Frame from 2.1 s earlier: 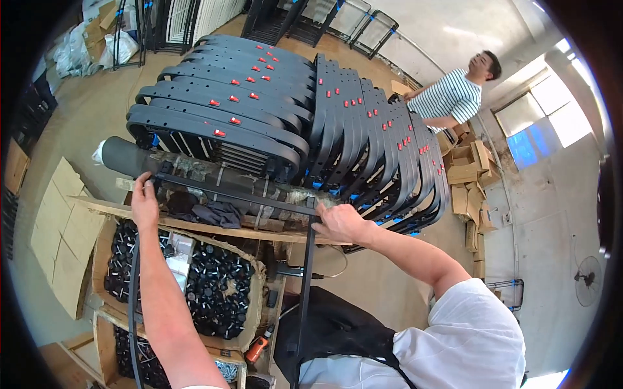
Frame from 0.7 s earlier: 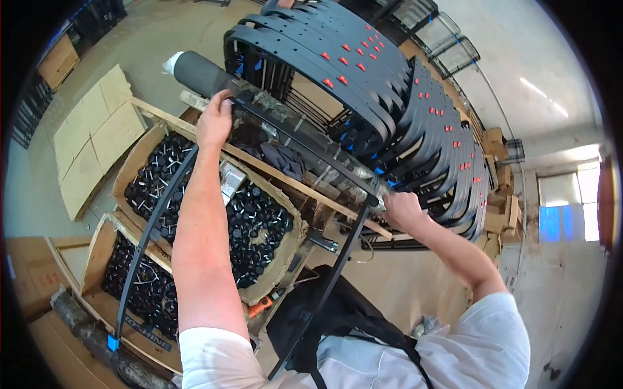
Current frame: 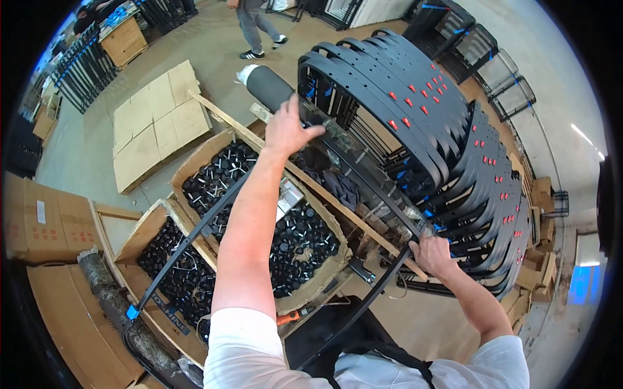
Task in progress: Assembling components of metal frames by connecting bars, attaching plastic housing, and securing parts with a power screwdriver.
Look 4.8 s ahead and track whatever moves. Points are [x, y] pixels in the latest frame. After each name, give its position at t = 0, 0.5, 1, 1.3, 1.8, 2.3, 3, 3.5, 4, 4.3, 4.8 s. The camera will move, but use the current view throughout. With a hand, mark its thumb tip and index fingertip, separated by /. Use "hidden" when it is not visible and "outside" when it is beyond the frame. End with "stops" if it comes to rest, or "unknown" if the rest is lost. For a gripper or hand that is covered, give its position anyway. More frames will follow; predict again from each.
black metal tube frame: [202, 226] [201, 228] [215, 209] [216, 216] [207, 226] [206, 227] [207, 228] [202, 228] [192, 222] [176, 251] [176, 251]
black threaded knob: hidden hidden hidden hidden hidden hidden hidden [247, 218] [253, 307] [255, 295] [246, 334]
left hand: [306, 121]/[287, 92] [287, 124]/[265, 108] [231, 199]/[219, 198] [236, 220]/[226, 210] [255, 229]/[252, 226] [244, 205]/[244, 199] [258, 195]/[257, 196] [251, 217]/[244, 220] [261, 302]/[255, 302] [260, 291]/[260, 292] [250, 339]/[256, 327]
right hand: [412, 244]/[425, 241] [414, 245]/[427, 246] [389, 198]/[386, 192] [323, 119]/[324, 119] [319, 119]/[322, 115] [299, 119]/[317, 113] [302, 122]/[315, 114] [298, 120]/[303, 107] [298, 112]/[303, 101] [259, 262]/[236, 257] [200, 230]/[189, 221]

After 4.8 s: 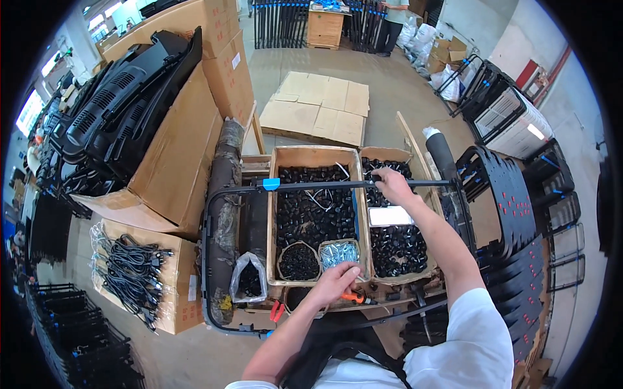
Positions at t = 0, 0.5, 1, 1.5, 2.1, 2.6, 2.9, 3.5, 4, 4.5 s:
black threaded knob: [352, 268] [331, 298] [360, 314] [374, 321] [384, 318] [390, 315] [386, 314] [391, 311] [395, 315] [386, 313]
black threaded knob: [376, 178] [366, 172] [355, 169] [353, 167] [358, 174] [364, 172] [364, 169] [363, 172] [362, 171] [359, 168]
left hand: [358, 271]/[361, 269] [337, 303]/[335, 294] [363, 320]/[359, 308] [378, 328]/[377, 316] [382, 327]/[388, 318] [390, 323]/[390, 317] [391, 323]/[389, 312] [394, 321]/[393, 310] [394, 321]/[398, 315] [386, 322]/[390, 310]
right hand: [379, 185]/[374, 175] [363, 175]/[366, 168] [354, 169]/[364, 167] [350, 169]/[353, 163] [364, 172]/[364, 161] [363, 174]/[370, 169] [362, 168]/[370, 166] [359, 170]/[373, 167] [362, 178]/[371, 168] [359, 169]/[365, 157]

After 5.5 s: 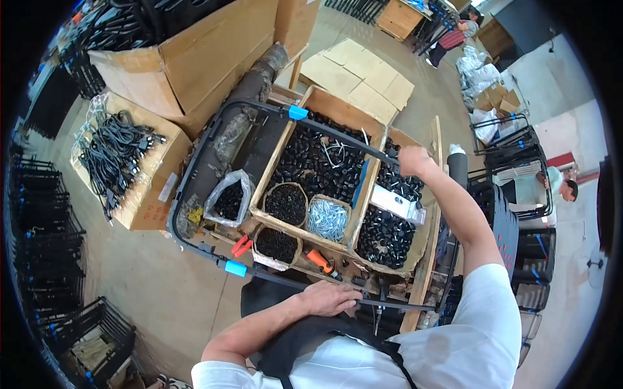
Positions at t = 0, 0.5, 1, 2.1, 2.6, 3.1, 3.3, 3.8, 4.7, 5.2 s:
black power cord: hidden hidden hidden hidden [113, 159] [38, 143] [112, 204] [245, 232] stops
left hand: [354, 306]/[359, 297] [352, 308]/[359, 297] [352, 311]/[357, 297] [104, 183]/[102, 184] [107, 149]/[111, 155] [39, 144]/[45, 127] [112, 192]/[119, 177] [244, 250]/[244, 245] [247, 250]/[249, 245] [241, 254]/[245, 252]
right hand: [404, 163]/[403, 157] [406, 160]/[406, 158] [402, 159]/[402, 158] [357, 306]/[359, 293] [357, 304]/[369, 295] [362, 285]/[370, 291] [364, 294]/[371, 300] [364, 308]/[367, 306] [365, 309]/[369, 310] [352, 293]/[363, 293]

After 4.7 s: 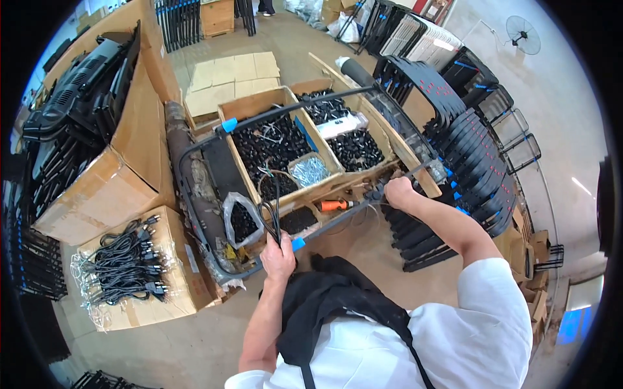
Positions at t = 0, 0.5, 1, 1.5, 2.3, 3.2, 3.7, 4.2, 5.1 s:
black threaded knob: [386, 194] [367, 193] [375, 193] stops
black power cord: [274, 226] [272, 224] [291, 219] [312, 240] [379, 243] [319, 283] [289, 293] [275, 291] [269, 293]
left hand: [283, 233]/[280, 230] [282, 237]/[283, 235] [296, 228]/[301, 238] [310, 264]/[310, 276] [336, 243]/[342, 246] [299, 281]/[300, 280] [260, 272]/[260, 275] [260, 272]/[263, 270] [258, 273]/[260, 277]
right hand: [389, 196]/[391, 195] [370, 195]/[376, 189] [296, 163]/[291, 170] [340, 134]/[338, 136] [379, 233]/[380, 247] [317, 278]/[315, 281] [273, 276]/[273, 281] [270, 275]/[271, 283] [266, 281]/[268, 289]

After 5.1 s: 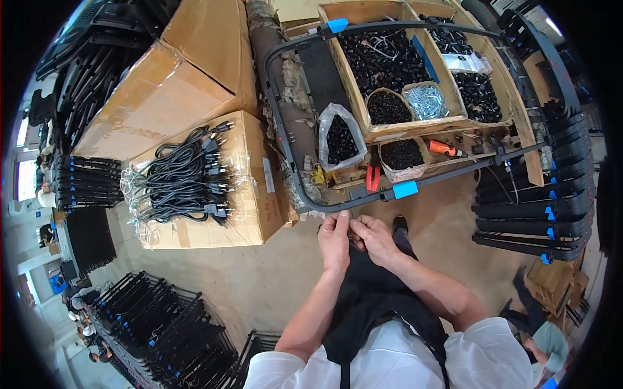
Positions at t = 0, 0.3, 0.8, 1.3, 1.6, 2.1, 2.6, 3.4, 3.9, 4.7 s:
black power cord: [352, 236] [354, 233] [346, 231] [347, 229] [350, 216] [339, 195] [336, 200] [341, 194] [341, 197] [343, 202]
small black plastic cord clip: hidden hidden hidden hidden hidden hidden hidden hidden [357, 152] [374, 227]
left hand: [346, 211]/[347, 216] [345, 215]/[351, 217] [355, 249]/[354, 243] [352, 234]/[362, 243] [351, 232]/[359, 228] [348, 214]/[354, 211] [344, 215]/[348, 215] [348, 210]/[353, 211] [346, 209]/[350, 210] [344, 207]/[347, 210]
right hand: [353, 221]/[352, 231] [356, 221]/[354, 230] [352, 212]/[347, 219] [340, 192]/[353, 189] [352, 130]/[349, 141] [317, 166]/[328, 175] [326, 160]/[333, 164] [336, 149]/[340, 144] [359, 161]/[352, 158] [376, 219]/[372, 224]

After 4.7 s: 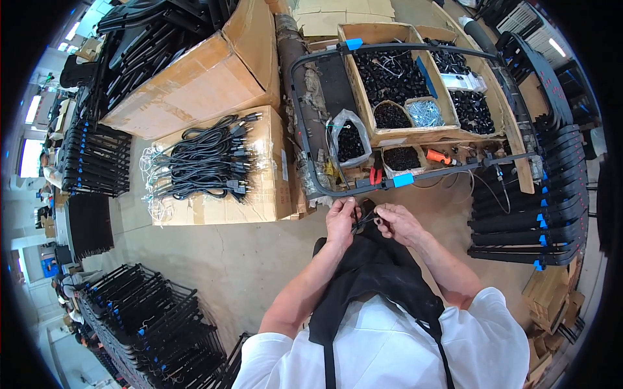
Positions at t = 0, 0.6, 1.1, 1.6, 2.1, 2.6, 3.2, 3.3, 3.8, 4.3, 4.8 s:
black power cord: [350, 194] [351, 210] [351, 214] [352, 205] [350, 210] [344, 210] [352, 210] [354, 210] [348, 211] [350, 206] [343, 204]
small black plastic cord clip: [377, 217] [362, 200] [353, 202] [352, 204] [353, 206] [346, 207] [351, 212] [352, 213] [348, 213] [351, 206] [344, 203]
red-handled pliers: [376, 174] [376, 174] [376, 174] [376, 174] [376, 174] [376, 174] [376, 174] [376, 174] [377, 194] [366, 223] [363, 225]
left hand: [351, 198]/[353, 202] [349, 201]/[350, 203] [349, 199]/[347, 204] [352, 210]/[354, 211] [353, 210]/[355, 206] [350, 210]/[352, 209] [349, 214]/[352, 216] [351, 217]/[354, 218] [348, 214]/[355, 216] [350, 208]/[355, 209] [344, 206]/[350, 208]
right hand: [379, 210]/[375, 214] [365, 200]/[362, 197] [356, 202]/[353, 200] [360, 205]/[356, 200] [359, 206]/[355, 201] [355, 209]/[346, 204] [372, 224]/[374, 212] [375, 210]/[382, 196] [367, 203]/[376, 204] [373, 239]/[380, 214] [369, 247]/[372, 212]

